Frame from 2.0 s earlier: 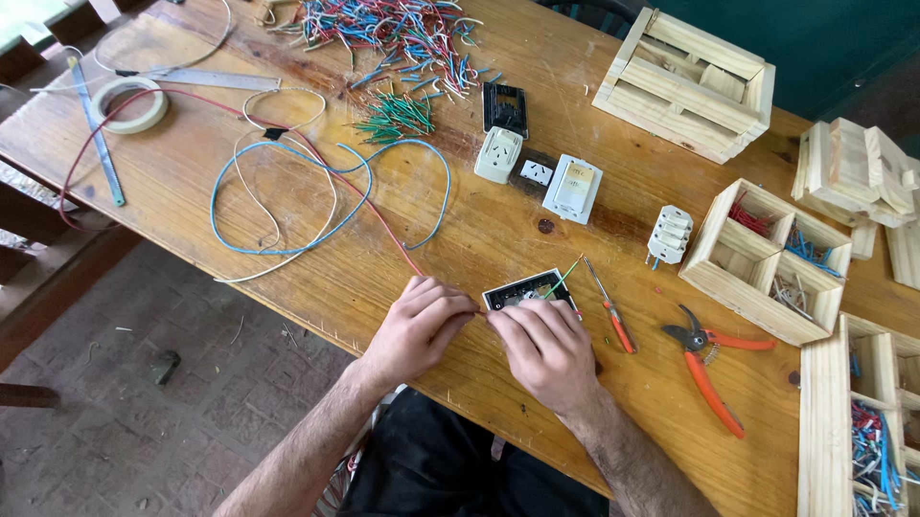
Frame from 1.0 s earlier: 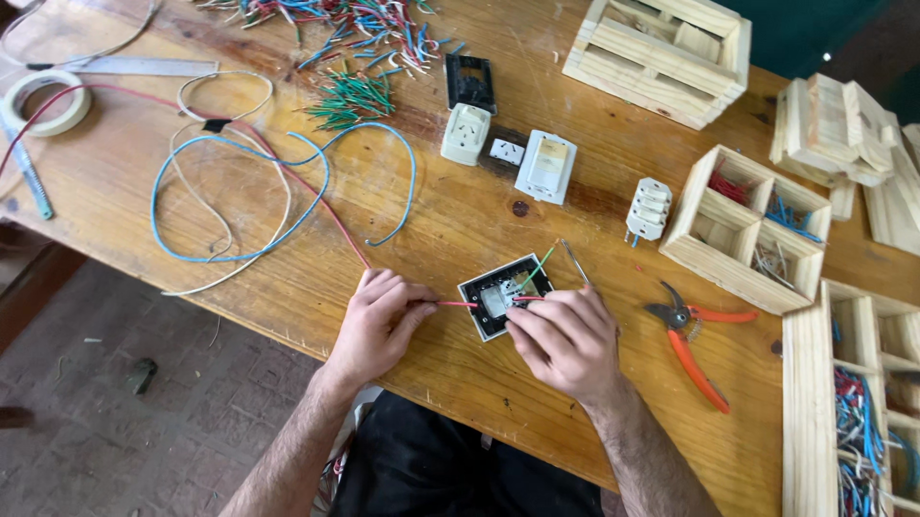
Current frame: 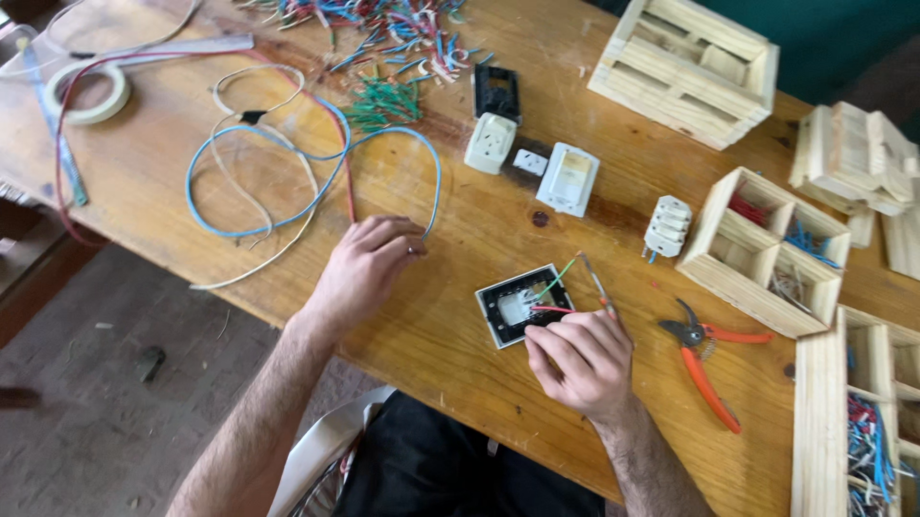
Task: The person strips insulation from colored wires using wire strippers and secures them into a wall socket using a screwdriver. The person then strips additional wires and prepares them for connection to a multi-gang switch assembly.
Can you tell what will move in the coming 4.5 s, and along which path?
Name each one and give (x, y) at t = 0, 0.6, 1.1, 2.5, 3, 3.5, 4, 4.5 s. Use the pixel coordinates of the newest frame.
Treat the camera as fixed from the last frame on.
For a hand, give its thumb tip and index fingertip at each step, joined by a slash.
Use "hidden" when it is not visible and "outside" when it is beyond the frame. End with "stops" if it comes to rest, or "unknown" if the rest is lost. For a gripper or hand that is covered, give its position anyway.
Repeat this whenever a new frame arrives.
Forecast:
long blue wire: (208, 230) (231, 230) (221, 231) (216, 237) (218, 244) (215, 245) (206, 246) (207, 240)
orange-handled cutters: (707, 349) (707, 349) (707, 349) (704, 351) (695, 349) (708, 369) (543, 348) (540, 341)
left hand: (421, 254)/(422, 252) (498, 322)/(494, 318) (486, 310)/(486, 311) (486, 288)/(487, 283) (500, 286)/(505, 282) (503, 285)/(498, 281) (497, 289)/(493, 286) (498, 290)/(493, 292)
right hand: (527, 335)/(530, 331) (518, 326)/(517, 318) (526, 325)/(523, 323) (661, 354)/(715, 321) (678, 368)/(721, 334) (696, 384)/(719, 353) (523, 364)/(547, 343) (522, 354)/(543, 328)

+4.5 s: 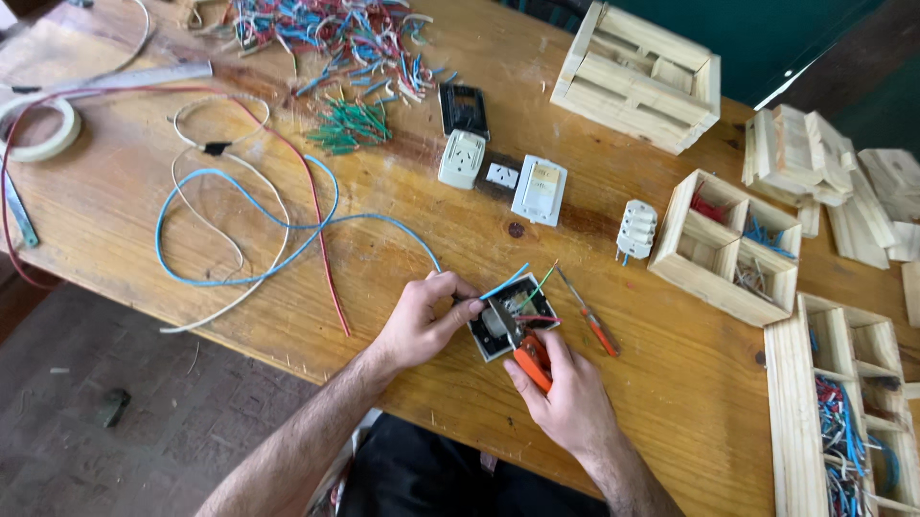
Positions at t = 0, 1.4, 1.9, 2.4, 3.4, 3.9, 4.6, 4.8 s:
orange-handled cutters: (526, 352) (519, 352) (518, 353) (516, 354) (513, 356) (513, 355) (565, 356) (620, 343)
left hand: (481, 304)/(475, 307) (484, 311)/(484, 309) (490, 325)/(482, 307) (482, 314)/(468, 315) (476, 316)/(473, 318) (474, 313)/(470, 322) (449, 262)/(443, 275) (443, 236)/(430, 240)
right hand: (509, 367)/(527, 338) (501, 367)/(517, 338) (501, 367)/(517, 342) (510, 368)/(523, 334) (508, 371)/(525, 339) (490, 375)/(526, 340) (539, 373)/(571, 345) (591, 354)/(624, 326)

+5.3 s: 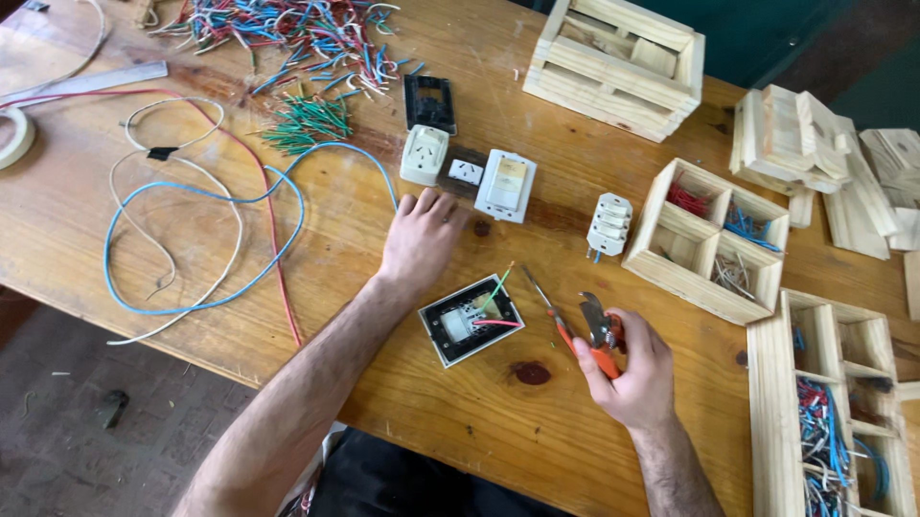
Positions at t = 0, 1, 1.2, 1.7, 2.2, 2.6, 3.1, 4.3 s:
short blue wire piece: (470, 251) (528, 367) (531, 378) (521, 389) (533, 420) (519, 401) (511, 408) (503, 387)
orange-handled cutters: (604, 342) (587, 422) (589, 432) (582, 444) (585, 462) (579, 459) (568, 461) (560, 447)
left hand: (457, 226)/(464, 216) (539, 377)/(535, 353) (540, 392)/(536, 367) (536, 412)/(511, 399) (544, 425)/(533, 429) (535, 419)/(538, 410) (523, 422)/(518, 414) (516, 402)/(519, 403)
right hand: (578, 343)/(607, 319) (559, 439)/(566, 403) (560, 447)/(574, 420) (549, 458)/(575, 450) (553, 471)/(581, 466) (553, 472)/(575, 454) (545, 474)/(569, 442) (534, 462)/(564, 458)

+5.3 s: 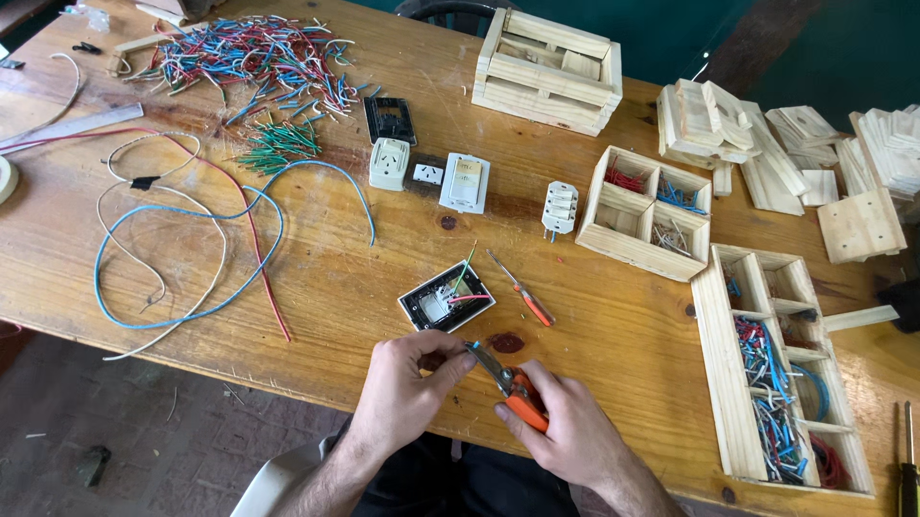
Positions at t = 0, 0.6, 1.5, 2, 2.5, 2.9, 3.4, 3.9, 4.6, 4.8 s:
short blue wire piece: (459, 350) (466, 369) (474, 362) (485, 351) (455, 342) (462, 332) (484, 319) (497, 319) stops
orange-handled cutters: (517, 393) (525, 405) (525, 402) (557, 361) (586, 314) stops
left hand: (473, 358)/(468, 361) (470, 373)/(473, 381) (470, 364)/(481, 370) (485, 353)/(509, 335) (452, 327)/(455, 325) (447, 328)/(446, 320) (469, 312)/(467, 306) (493, 316)/(488, 317) (487, 318)/(485, 322) (488, 319)/(482, 321)
right hand: (495, 409)/(514, 395) (500, 421)/(524, 415) (505, 419)/(516, 417) (540, 374)/(552, 366) (569, 328)/(602, 303) (563, 327)/(602, 290) (485, 309)/(482, 311) (493, 326)/(503, 335) stops

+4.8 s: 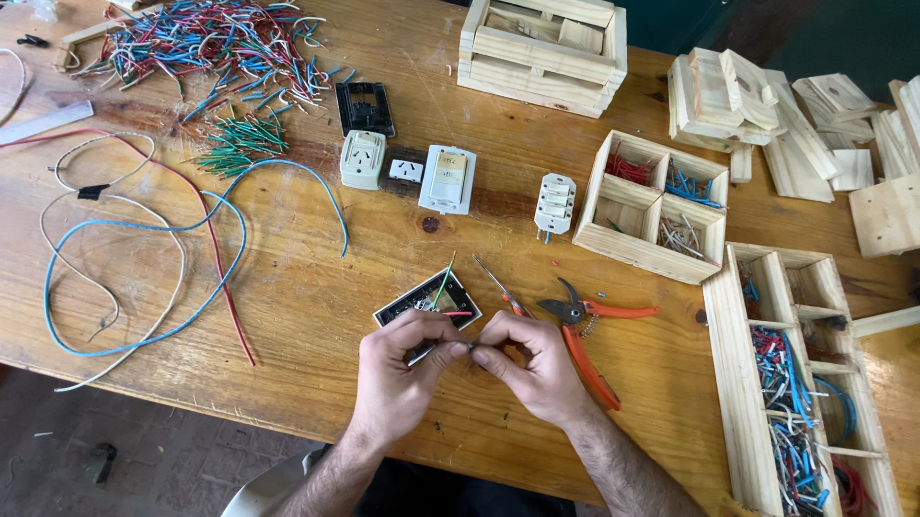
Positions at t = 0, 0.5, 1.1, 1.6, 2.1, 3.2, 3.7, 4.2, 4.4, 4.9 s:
short blue wire piece: (473, 348) (471, 346) (494, 322) (504, 315) (535, 311) (459, 325) stops
black and white wall socket with wires: (427, 310) (427, 310) (426, 315) (433, 310) (438, 298) (447, 304) stops
left hand: (466, 344)/(458, 347) (458, 337)/(453, 340) (416, 348)/(384, 302) (433, 348)/(415, 295) (433, 328)/(432, 282) (440, 335)/(441, 292) (441, 336)/(443, 297) (442, 336)/(445, 300) stops
right hand: (471, 351)/(479, 361) (476, 348)/(478, 359) (490, 328)/(497, 327) (499, 319)/(503, 312) (526, 314)/(534, 310) (465, 326)/(461, 326) (466, 325)/(465, 323) (460, 328)/(462, 330) stops

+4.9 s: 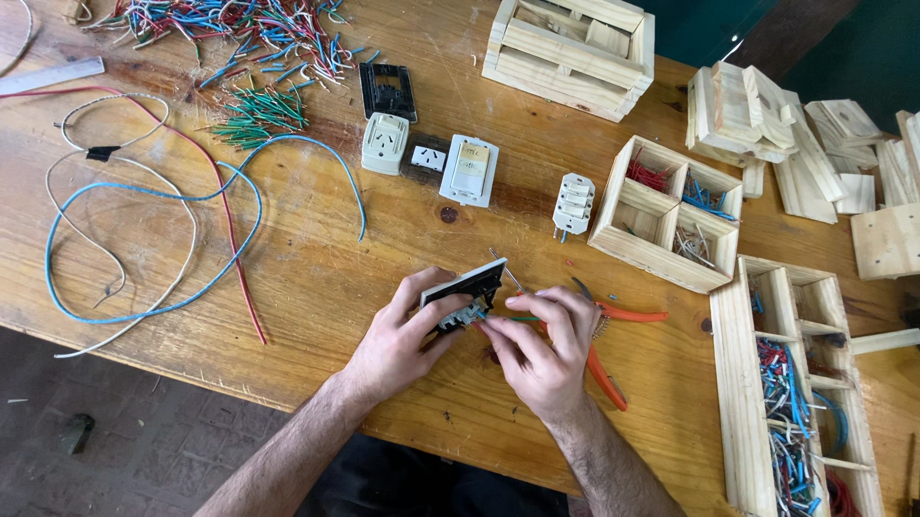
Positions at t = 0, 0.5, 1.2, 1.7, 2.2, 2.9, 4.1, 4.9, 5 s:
short blue wire piece: (484, 320) (487, 314) (435, 279) (442, 262) (454, 278) (457, 283) (454, 297) (454, 305) (450, 314)
black and white wall socket with wires: (461, 299) (458, 292) (433, 266) (456, 259) (462, 264) (465, 265) (460, 274) (458, 283) (454, 290)
orange-handled screwdriver: (523, 292) (523, 292) (534, 305) (551, 300) (534, 290) (527, 289) (519, 305) (510, 314) (504, 322)
left hand: (460, 328)/(470, 299) (460, 323)/(463, 284) (423, 282)/(391, 221) (454, 234)/(465, 218) (465, 239)/(480, 228) (466, 234)/(488, 226) (463, 251)/(477, 247) (463, 257)/(477, 254) (461, 267)/(476, 262)
right hand: (489, 316)/(493, 323) (482, 326)/(496, 306) (529, 312)/(542, 299) (541, 308)/(544, 294) (531, 308)/(540, 300) (525, 310)/(534, 301) (511, 327)/(516, 310) (505, 322)/(504, 326) (508, 325)/(499, 349)

